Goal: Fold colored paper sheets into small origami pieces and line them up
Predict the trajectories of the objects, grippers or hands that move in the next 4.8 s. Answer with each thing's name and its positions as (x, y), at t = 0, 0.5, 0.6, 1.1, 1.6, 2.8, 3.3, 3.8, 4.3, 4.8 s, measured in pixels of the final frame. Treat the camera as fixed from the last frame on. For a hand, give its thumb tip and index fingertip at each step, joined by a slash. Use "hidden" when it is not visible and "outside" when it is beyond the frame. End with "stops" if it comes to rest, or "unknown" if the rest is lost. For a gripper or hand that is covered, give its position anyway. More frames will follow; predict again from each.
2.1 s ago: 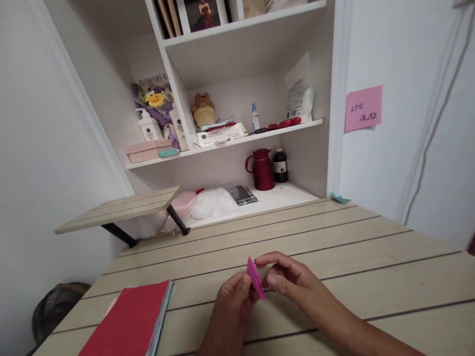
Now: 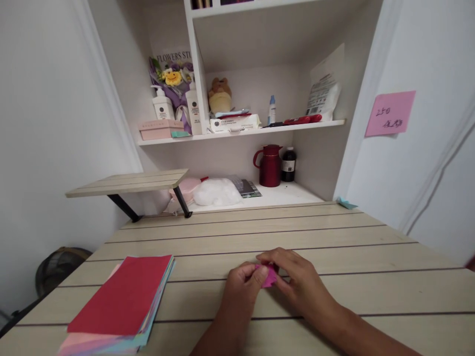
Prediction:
small magenta origami paper: (267, 275) (257, 267) (257, 265) (256, 265) (257, 261) (264, 271) (262, 272) (261, 276) (265, 280) (264, 275)
left hand: (267, 268)/(272, 278) (259, 263)/(263, 270) (260, 264)/(264, 272) (257, 259)/(259, 277) (257, 262)/(261, 266) (258, 273)/(259, 279) (255, 269)/(258, 260) (257, 270)/(263, 281) (259, 272)/(263, 282) (257, 269)/(261, 265)
right hand: (266, 272)/(257, 265) (265, 264)/(260, 259) (263, 269)/(265, 270) (259, 272)/(266, 284) (261, 269)/(264, 274) (268, 274)/(267, 278) (268, 267)/(267, 277) (265, 272)/(260, 268) (268, 267)/(267, 278) (268, 264)/(267, 275)

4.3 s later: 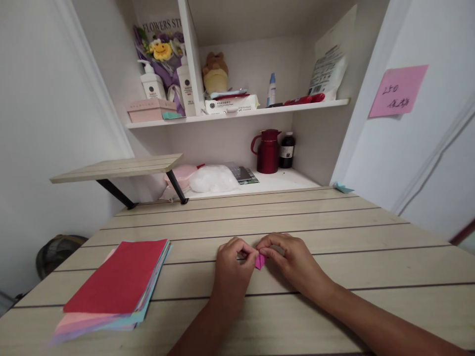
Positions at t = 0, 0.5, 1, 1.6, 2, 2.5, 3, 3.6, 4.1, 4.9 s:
small magenta origami paper: (259, 260) (259, 255) (259, 255) (258, 256) (258, 256) (251, 249) (258, 255) (255, 253) (260, 256) (257, 252)
left hand: (253, 253)/(257, 262) (252, 251)/(255, 247) (250, 253)/(254, 257) (250, 254)/(253, 257) (249, 253)/(253, 256) (242, 250)/(245, 253) (249, 254)/(254, 260) (245, 252)/(248, 254) (254, 253)/(253, 245) (249, 256)/(253, 257)
right hand: (263, 248)/(262, 259) (263, 245)/(261, 255) (259, 252)/(255, 254) (262, 249)/(260, 256) (261, 249)/(260, 259) (263, 242)/(261, 245) (261, 246)/(260, 252) (263, 243)/(260, 250) (263, 242)/(262, 250) (259, 255)/(253, 248)

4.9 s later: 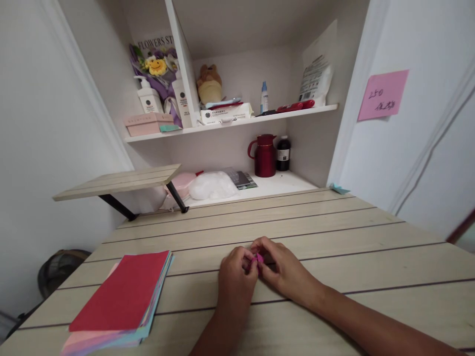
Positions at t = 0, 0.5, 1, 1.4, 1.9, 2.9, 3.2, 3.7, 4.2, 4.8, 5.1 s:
right hand: (260, 263)/(253, 257) (264, 265)/(250, 257) (270, 265)/(263, 262) (269, 258)/(261, 249) (271, 265)/(255, 257) (269, 263)/(259, 264) (266, 261)/(259, 264) stops

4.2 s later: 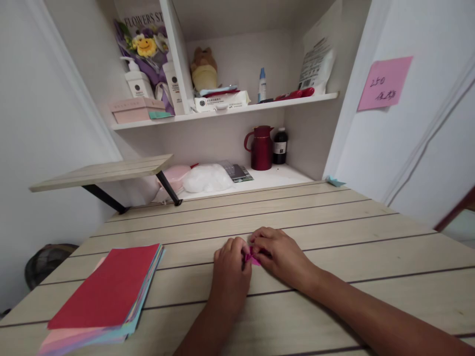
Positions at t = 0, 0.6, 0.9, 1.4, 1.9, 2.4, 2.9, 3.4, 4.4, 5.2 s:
small magenta origami paper: (252, 257) (251, 256) (251, 257) (253, 259) (253, 257) (251, 250) (250, 250) (246, 251) (246, 243) (249, 245)
left hand: (244, 261)/(249, 258) (245, 260)/(249, 256) (245, 260)/(249, 257) (252, 266)/(253, 263) (244, 257)/(249, 262) (242, 250)/(243, 255) (241, 250)/(239, 253) (250, 255)/(247, 251) (245, 247)/(245, 254) (244, 244)/(244, 259)
right hand: (257, 253)/(255, 257) (260, 255)/(252, 256) (258, 254)/(252, 257) (260, 255)/(256, 259) (258, 255)/(256, 260) (258, 251)/(262, 254) (256, 251)/(257, 234) (256, 249)/(248, 237) (252, 240)/(255, 250) (258, 230)/(259, 248)

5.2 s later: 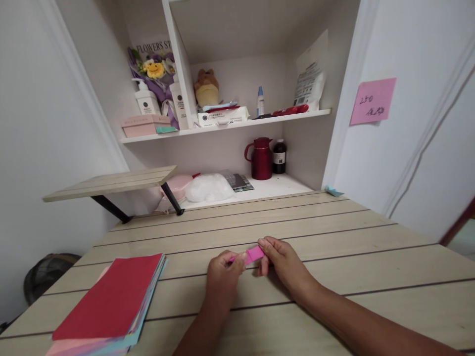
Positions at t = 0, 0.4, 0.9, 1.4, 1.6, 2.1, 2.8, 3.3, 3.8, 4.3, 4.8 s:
left hand: (246, 254)/(246, 269) (246, 252)/(246, 269) (248, 254)/(247, 262) (235, 246)/(249, 266) (246, 254)/(249, 255) (247, 272)/(249, 259) (247, 267)/(251, 269) (246, 266)/(250, 271) (246, 266)/(250, 272) (242, 265)/(249, 270) (241, 265)/(248, 268)
right hand: (259, 240)/(261, 258) (247, 262)/(250, 260) (246, 257)/(248, 263) (249, 259)/(251, 270) (255, 254)/(256, 261) (263, 260)/(256, 248) (267, 257)/(262, 253) (270, 255)/(267, 258) (269, 257)/(266, 264) (269, 257)/(261, 257) (268, 255)/(266, 259)

